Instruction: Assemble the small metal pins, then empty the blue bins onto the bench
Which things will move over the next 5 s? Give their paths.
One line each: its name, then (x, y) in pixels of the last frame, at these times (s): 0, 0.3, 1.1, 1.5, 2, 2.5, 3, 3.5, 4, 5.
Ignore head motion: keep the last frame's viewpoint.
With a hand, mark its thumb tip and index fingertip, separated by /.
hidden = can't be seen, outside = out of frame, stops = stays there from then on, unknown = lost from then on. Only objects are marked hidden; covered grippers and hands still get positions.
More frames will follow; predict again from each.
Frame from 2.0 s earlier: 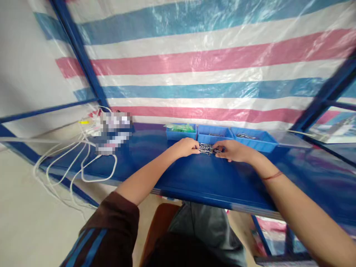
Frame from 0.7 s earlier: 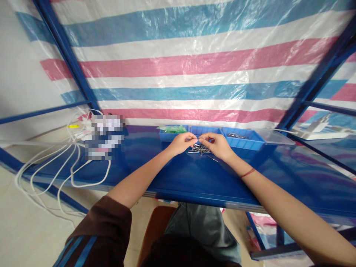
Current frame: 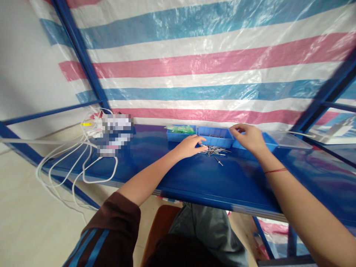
small metal pin: hidden hidden (208, 138) (208, 138) (207, 135) (233, 127) hidden hidden hidden hidden
left hand: (207, 149)/(206, 142) (202, 151)/(205, 151) (207, 138)/(206, 135) (207, 138)/(207, 137) (206, 137)/(205, 137) (206, 149)/(205, 140) (202, 153)/(205, 153) (207, 138)/(204, 136) (211, 140)/(209, 141) (208, 140)/(206, 139)
right hand: (232, 131)/(230, 132) (247, 131)/(248, 129) (207, 141)/(205, 144) (207, 142)/(204, 140) (210, 137)/(209, 135) (233, 128)/(232, 130) (227, 131)/(225, 132) (207, 139)/(205, 138) (208, 138)/(207, 137) (209, 137)/(208, 136)

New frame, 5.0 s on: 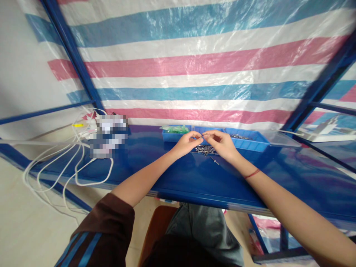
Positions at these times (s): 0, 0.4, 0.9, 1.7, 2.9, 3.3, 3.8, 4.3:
left hand: (203, 139)/(201, 139) (202, 140)/(201, 135) (213, 160)/(213, 160) (205, 140)/(205, 140) (200, 151)/(202, 151) (202, 144)/(203, 144) (202, 139)/(204, 140) (205, 141)/(206, 141)
right hand: (203, 137)/(202, 136) (207, 138)/(205, 140) (239, 130)/(241, 130) (206, 143)/(207, 146) (240, 127)/(239, 127) (205, 145)/(202, 145) (204, 137)/(205, 136) (204, 138)/(205, 139)

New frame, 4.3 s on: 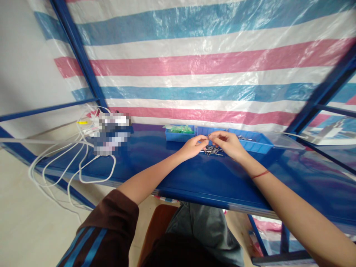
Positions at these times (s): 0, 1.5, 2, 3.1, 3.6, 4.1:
left hand: (208, 142)/(209, 141) (203, 150)/(203, 153) (203, 143)/(203, 145) (204, 136)/(207, 137) (209, 140)/(209, 141) (210, 142)/(209, 141)
right hand: (208, 138)/(208, 139) (227, 132)/(225, 132) (209, 145)/(208, 148) (211, 134)/(211, 136) (210, 137)/(210, 139) (211, 138)/(209, 139)

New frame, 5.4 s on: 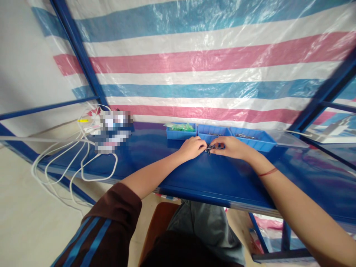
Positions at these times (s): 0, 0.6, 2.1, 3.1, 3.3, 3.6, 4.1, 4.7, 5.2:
small metal pin: hidden hidden hidden hidden hidden hidden (207, 140) (208, 138) (223, 128)
left hand: (205, 147)/(206, 149) (209, 150)/(208, 146) (208, 152)/(209, 149) (204, 149)/(210, 148) (203, 149)/(204, 147) (200, 147)/(201, 149) (203, 142)/(209, 140) (207, 137)/(207, 137) (209, 143)/(209, 138)
right hand: (211, 152)/(210, 149) (211, 145)/(212, 149) (246, 130)/(249, 131) (209, 151)/(209, 151) (210, 151)/(208, 152) (209, 151)/(208, 151) (207, 147)/(205, 146) (204, 142)/(203, 144) (224, 127)/(222, 131)

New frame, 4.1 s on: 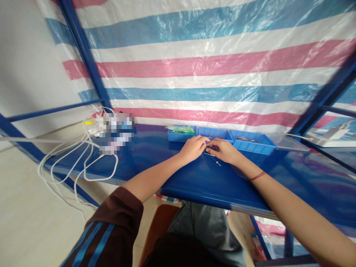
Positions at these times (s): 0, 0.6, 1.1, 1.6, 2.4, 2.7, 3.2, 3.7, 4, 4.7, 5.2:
small metal pin: (208, 142) (209, 141) (223, 130) (242, 131) hidden hidden hidden hidden hidden hidden hidden
left hand: (204, 144)/(209, 142) (207, 140)/(208, 139) (210, 145)/(210, 140) (212, 154)/(211, 152) (207, 156)/(207, 152) (207, 155)/(208, 151) (203, 142)/(203, 135) (201, 141)/(203, 139) (200, 139)/(202, 136) (209, 148)/(211, 143) (208, 140)/(208, 141)
right hand: (207, 149)/(206, 148) (205, 144)/(204, 147) (224, 130)/(223, 134) (243, 131)/(242, 134) (213, 145)/(210, 146) (221, 140)/(222, 135) (224, 142)/(227, 140) (224, 139)/(224, 133) (208, 153)/(209, 150) (214, 150)/(207, 150) (209, 140)/(212, 136)

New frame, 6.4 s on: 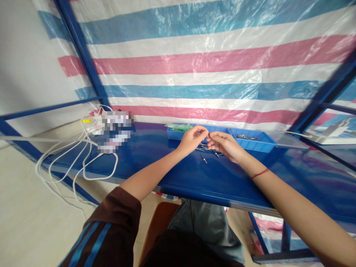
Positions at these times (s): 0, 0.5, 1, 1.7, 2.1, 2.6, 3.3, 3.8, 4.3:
small metal pin: (209, 133) (210, 131) (244, 124) hidden hidden hidden hidden hidden hidden
small metal pin: hidden hidden hidden hidden hidden (210, 140) (211, 139) (216, 134) hidden
left hand: (207, 133)/(207, 133) (207, 132)/(206, 132) (212, 150)/(213, 145) (211, 152)/(210, 152) (207, 157)/(206, 158) (213, 147)/(211, 148) (212, 142)/(213, 145) (211, 143)/(208, 138) (202, 157)/(205, 158)
right hand: (209, 135)/(208, 138) (211, 134)/(211, 133) (245, 125)/(243, 127) (209, 159)/(210, 154) (215, 153)/(211, 155) (210, 137)/(209, 138) (210, 136)/(210, 138) (222, 131)/(221, 133) (248, 129)/(251, 124)

